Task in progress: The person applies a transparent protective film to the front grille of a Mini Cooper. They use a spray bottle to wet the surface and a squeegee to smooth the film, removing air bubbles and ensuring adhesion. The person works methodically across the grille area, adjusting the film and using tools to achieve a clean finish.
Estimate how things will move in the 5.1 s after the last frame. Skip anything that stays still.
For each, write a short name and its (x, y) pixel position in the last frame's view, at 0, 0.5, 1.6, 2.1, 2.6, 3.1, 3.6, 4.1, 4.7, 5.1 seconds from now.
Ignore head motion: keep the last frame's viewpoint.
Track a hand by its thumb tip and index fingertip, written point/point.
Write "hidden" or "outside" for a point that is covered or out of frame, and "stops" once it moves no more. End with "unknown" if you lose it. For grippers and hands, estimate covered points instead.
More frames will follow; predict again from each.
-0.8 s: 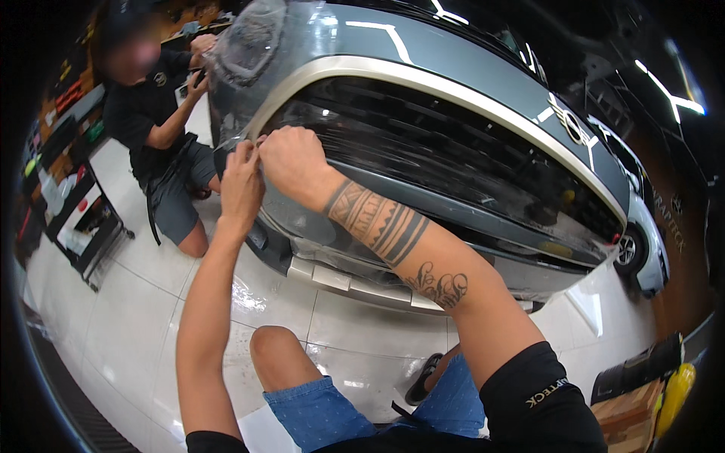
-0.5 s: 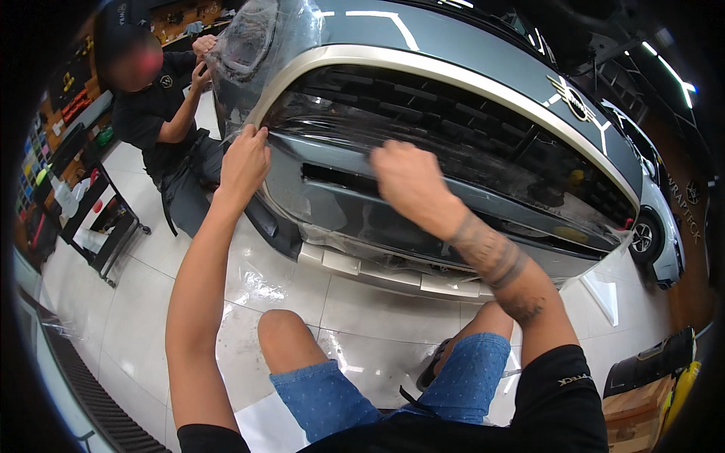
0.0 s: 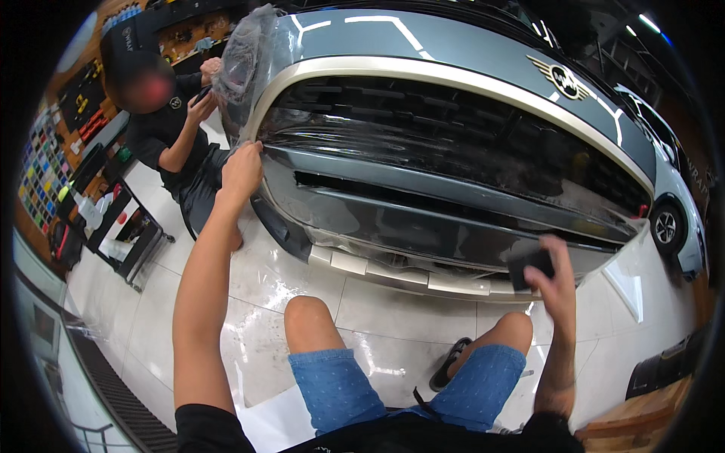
small black squeegee: (529, 270) (516, 344) (512, 335) stops
slim silver utility knife: hidden hidden hidden (351, 215) (302, 134) (289, 136) stops
left hand: (257, 156)/(259, 148) (250, 158)/(256, 139) (260, 167)/(261, 140) (271, 159)/(268, 136) (272, 161)/(268, 135) (273, 163)/(268, 137) (272, 168)/(267, 137) (270, 170)/(267, 137) (270, 164)/(267, 138) (271, 170)/(267, 137)
right hand: (527, 275)/(536, 250) (524, 338)/(533, 326) (490, 408)/(488, 392) (377, 247)/(355, 231) (311, 138)/(316, 141) (299, 138)/(304, 138) (296, 136)/(299, 137) (298, 134)/(303, 135) (294, 136)/(299, 140) (299, 137)/(304, 143)

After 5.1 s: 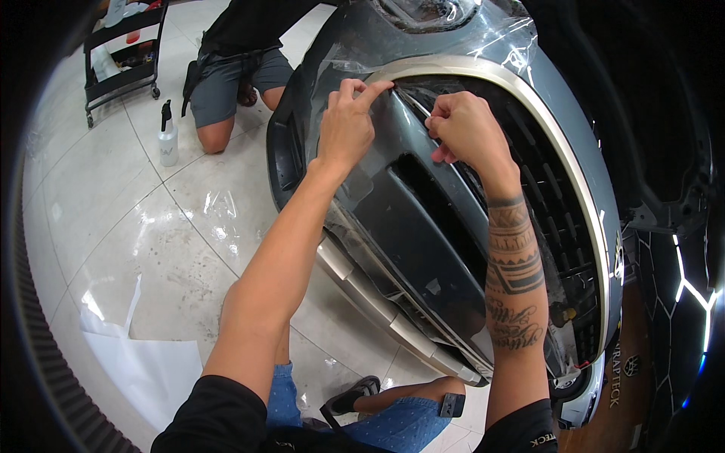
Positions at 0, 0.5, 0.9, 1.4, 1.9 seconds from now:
slim silver utility knife: (424, 114) (433, 122) (441, 134) (456, 159) (472, 178)
right hand: (439, 122)/(437, 132) (443, 132)/(446, 146) (450, 146)/(454, 157) (464, 167)/(467, 178) (477, 190)/(478, 195)

